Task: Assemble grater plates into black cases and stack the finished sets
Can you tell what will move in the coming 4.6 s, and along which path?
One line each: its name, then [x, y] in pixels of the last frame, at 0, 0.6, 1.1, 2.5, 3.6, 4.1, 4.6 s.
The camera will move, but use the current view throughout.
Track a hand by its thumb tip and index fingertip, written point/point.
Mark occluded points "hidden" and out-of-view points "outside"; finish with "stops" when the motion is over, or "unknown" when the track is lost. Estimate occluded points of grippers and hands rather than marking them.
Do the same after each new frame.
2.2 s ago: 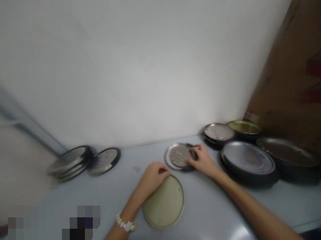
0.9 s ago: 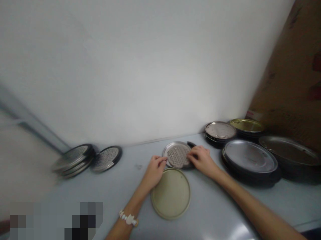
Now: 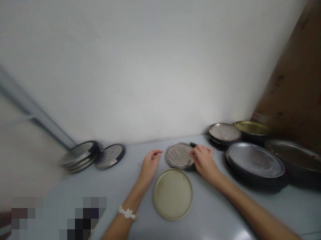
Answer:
thin spiked metal insert disc: [179, 155] [180, 156] [180, 152] [175, 192] [174, 193] [171, 192] [171, 192]
left hand: [159, 154]/[162, 153] [167, 160]/[170, 154] [171, 162]/[171, 152] [168, 176]/[168, 181] [171, 177]/[173, 171] [167, 169]/[168, 166] [164, 164]/[169, 164]
right hand: [192, 155]/[190, 157] [192, 155]/[189, 152] [192, 153]/[188, 148] [195, 149]/[192, 150] [188, 158]/[187, 158] [185, 169]/[185, 168] [195, 169]/[185, 161]

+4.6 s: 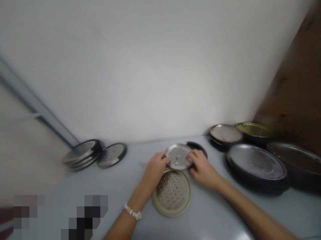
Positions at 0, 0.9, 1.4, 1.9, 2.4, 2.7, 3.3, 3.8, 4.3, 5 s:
perforated silver grater lid: [178, 157] [173, 164] [171, 190] [171, 192] [171, 192] [172, 191] [172, 191] [172, 192] [172, 185] [172, 165]
black round case: [197, 151] [197, 151] [197, 151] [197, 151] [197, 151] [197, 151] [197, 151] [197, 151] [197, 151] [190, 161]
left hand: [165, 164]/[170, 163] [158, 153]/[159, 151] [160, 167]/[158, 174] [165, 170]/[160, 174] [169, 177]/[163, 173] [172, 180]/[164, 173] [161, 200]/[168, 171] [162, 198]/[166, 172] [165, 175]/[164, 171] [164, 158]/[161, 156]
right hand: [196, 170]/[186, 161] [185, 160]/[184, 154] [193, 212]/[179, 171] [192, 213]/[180, 170] [190, 213]/[179, 170] [193, 217]/[180, 170] [184, 212]/[178, 170] [183, 216]/[177, 172] [181, 195]/[181, 165] [200, 157]/[196, 151]

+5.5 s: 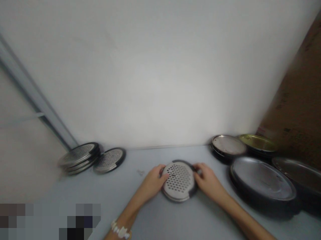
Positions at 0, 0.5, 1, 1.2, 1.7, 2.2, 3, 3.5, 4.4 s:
black round case: [183, 179] [184, 180] [184, 180] [184, 178] [185, 178] [184, 168] [176, 173] [175, 174] [176, 176]
small metal clip: [141, 173] [141, 173] [141, 173] [141, 173] [141, 173] [141, 173] hidden hidden [178, 175]
left hand: [169, 174]/[169, 170] [172, 197]/[169, 174] [175, 198]/[171, 182] [175, 196]/[172, 182] [171, 177]/[174, 171] [171, 170]/[173, 179] [157, 171]/[159, 168] [143, 175]/[145, 173] [178, 174]/[174, 173]
right hand: [195, 172]/[191, 170] [196, 170]/[190, 166] [195, 171]/[187, 166] [196, 167]/[189, 163] [191, 175]/[188, 159] [194, 162]/[196, 156] [191, 172]/[187, 165] [189, 172]/[186, 170] [177, 173]/[180, 177]

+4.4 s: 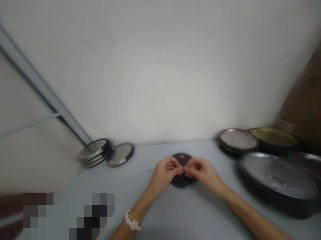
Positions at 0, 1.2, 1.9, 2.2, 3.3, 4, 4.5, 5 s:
left hand: [183, 168]/[180, 167] [185, 169]/[187, 169] [187, 171]/[188, 165] [188, 171]/[190, 169] [191, 170]/[188, 172] [188, 169]/[189, 169] [188, 170]/[186, 170] [187, 169]/[185, 168]
right hand: [183, 167]/[186, 171] [188, 168]/[185, 173] [185, 174]/[186, 173] [186, 173]/[188, 175] [186, 170]/[187, 169] stops

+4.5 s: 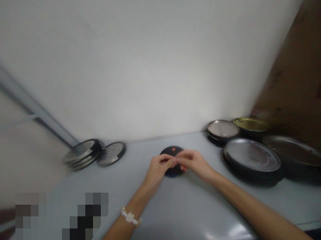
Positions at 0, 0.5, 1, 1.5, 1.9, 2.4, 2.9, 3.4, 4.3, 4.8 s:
left hand: [178, 160]/[176, 161] [177, 159]/[176, 159] [176, 161]/[177, 161] [179, 161]/[178, 165] [178, 162]/[179, 165] [177, 165]/[179, 170] [179, 164]/[179, 166] [178, 164]/[180, 168] [177, 166]/[179, 168] [176, 165]/[179, 166]
right hand: [175, 159]/[176, 161] [176, 158]/[177, 160] [180, 159]/[179, 162] [179, 161]/[177, 163] [179, 159]/[178, 163] [180, 163]/[176, 166] [180, 161]/[177, 164] [180, 162]/[178, 165] [179, 165]/[175, 166] [179, 161]/[178, 164]

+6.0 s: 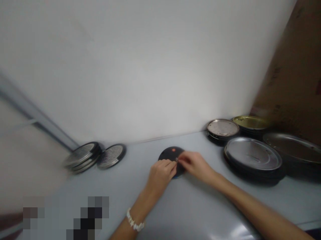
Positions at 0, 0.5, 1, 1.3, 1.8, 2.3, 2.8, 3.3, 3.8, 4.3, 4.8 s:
small metal clip: [177, 160] [177, 160] [177, 159] [177, 159] [176, 160] [176, 160] [175, 160] [176, 159] [175, 162] [175, 166] [172, 171]
left hand: [175, 166]/[176, 167] [174, 166]/[174, 169] [176, 162]/[179, 164] [175, 161]/[177, 164] [176, 162]/[177, 165] [174, 161]/[176, 164] [175, 162]/[176, 163] [175, 164]/[177, 164] [178, 168]/[181, 166] [176, 166]/[175, 165] [170, 173]/[173, 173]
right hand: [180, 161]/[178, 164] [181, 164]/[175, 166] [180, 158]/[179, 160] [178, 158]/[179, 161] [178, 159]/[178, 163] [178, 160]/[177, 164] [180, 161]/[177, 164] [180, 159]/[178, 162] [175, 163]/[175, 168] [174, 169]/[172, 171] [178, 171]/[175, 175]

